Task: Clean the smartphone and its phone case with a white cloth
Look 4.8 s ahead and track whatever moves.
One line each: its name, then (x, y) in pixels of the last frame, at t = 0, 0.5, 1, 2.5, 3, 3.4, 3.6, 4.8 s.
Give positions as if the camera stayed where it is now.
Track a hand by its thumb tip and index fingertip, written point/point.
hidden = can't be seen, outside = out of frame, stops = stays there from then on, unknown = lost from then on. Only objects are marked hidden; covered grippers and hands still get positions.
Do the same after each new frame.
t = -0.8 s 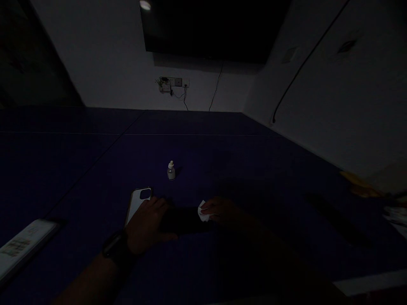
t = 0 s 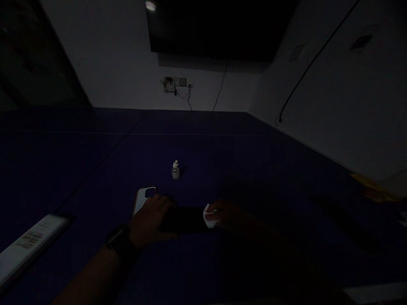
black smartphone: (188, 220) (185, 221) (185, 220) (185, 219) (183, 218) (181, 218) stops
white cloth: (210, 216) (208, 229) (204, 216) (202, 226) (196, 212) (192, 210) (192, 227) hidden
right hand: (215, 224)/(205, 222) (212, 230)/(202, 229) (210, 222)/(200, 221) (206, 230)/(197, 228) (205, 220)/(191, 219) (204, 222)/(188, 218) (201, 232)/(185, 230) unknown

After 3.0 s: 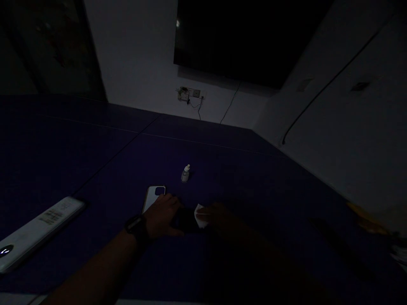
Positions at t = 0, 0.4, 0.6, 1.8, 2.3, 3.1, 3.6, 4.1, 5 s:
black smartphone: (189, 219) (187, 220) (185, 221) (184, 220) (205, 221) (215, 225) (206, 229) (204, 231) (204, 232)
white cloth: (201, 216) (197, 213) (197, 229) hidden (231, 192) (230, 194) (215, 207) (220, 229) (221, 230)
left hand: (181, 238)/(184, 212) (182, 239)/(183, 212) (183, 239)/(183, 213) (180, 237)/(182, 212) (203, 241)/(209, 209) (216, 246)/(223, 217) (208, 248)/(216, 208) (212, 254)/(216, 213) (211, 255)/(217, 213)
right hand: (210, 225)/(196, 222) (208, 226)/(193, 220) (205, 235)/(190, 231) unknown

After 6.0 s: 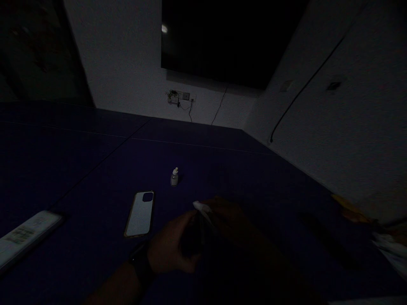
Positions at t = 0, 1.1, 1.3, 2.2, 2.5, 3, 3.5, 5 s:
white cloth: (203, 211) (201, 235) (204, 215) (204, 246) (204, 230) (206, 260) (206, 251) (203, 224)
left hand: (197, 260)/(205, 217) (199, 266)/(204, 218) (197, 262)/(204, 218) (201, 271)/(205, 222) (198, 267)/(206, 222) (199, 271)/(204, 221) (199, 270)/(203, 220) (198, 266)/(204, 221)
right hand: (206, 214)/(194, 208) (213, 252)/(196, 231) (216, 229)/(199, 207) (217, 261)/(198, 244) (215, 244)/(198, 225) (220, 267)/(200, 251) (219, 260)/(200, 246) (216, 237)/(200, 220)

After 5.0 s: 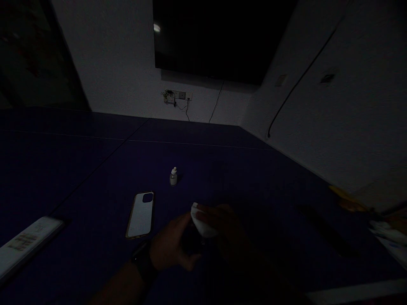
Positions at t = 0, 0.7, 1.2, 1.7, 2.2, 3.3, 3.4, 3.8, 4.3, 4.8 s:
black smartphone: (193, 239) (194, 236) (197, 233) (198, 238) (199, 241) (201, 237) (201, 237) (199, 237) (191, 229) (192, 233)
white cloth: (202, 221) (205, 217) (214, 222) (196, 206) (197, 209) (199, 207) (199, 206) (197, 208) (194, 238) (195, 243)
left hand: (199, 262)/(204, 218) (198, 263)/(204, 217) (205, 247)/(201, 217) (196, 215)/(203, 222) (201, 228)/(200, 226) (196, 219)/(201, 219) (198, 223)/(200, 213) (192, 212)/(194, 203) (186, 205)/(189, 205) (191, 210)/(192, 208)
right hand: (216, 233)/(199, 218) (217, 225)/(199, 213) (226, 228)/(209, 215) (208, 215)/(191, 205) (210, 218)/(192, 210) (208, 222)/(195, 205) (208, 220)/(195, 204) (205, 221)/(192, 205) (208, 252)/(190, 240) (209, 254)/(190, 244)

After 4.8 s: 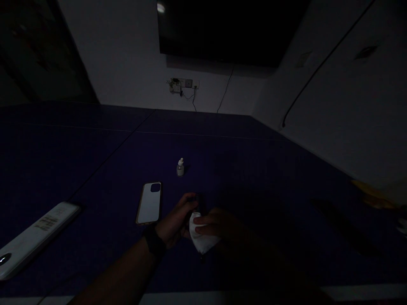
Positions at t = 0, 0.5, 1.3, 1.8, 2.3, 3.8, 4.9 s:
black smartphone: (199, 223) (199, 219) (200, 221) (204, 234) hidden (202, 237) (200, 227)
white cloth: (202, 233) (203, 246) (204, 241) (201, 208) (204, 242) (201, 208) (201, 236)
right hand: (216, 243)/(197, 234) (221, 252)/(196, 246) (212, 264)/(200, 241) (205, 215)/(198, 209) (210, 259)/(200, 248) (204, 218)/(196, 212) (205, 250)/(198, 242)

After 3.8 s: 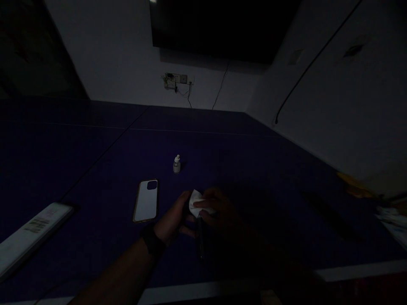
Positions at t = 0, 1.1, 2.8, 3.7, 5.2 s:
black smartphone: (200, 231) (198, 222) hidden (199, 205) (191, 212)
white cloth: (198, 204) (199, 231) (198, 225) (211, 186) (207, 216)
right hand: (201, 213)/(193, 208) (203, 244)/(196, 237) (205, 259)/(192, 224) (199, 214)/(201, 189) (215, 227)/(203, 223)

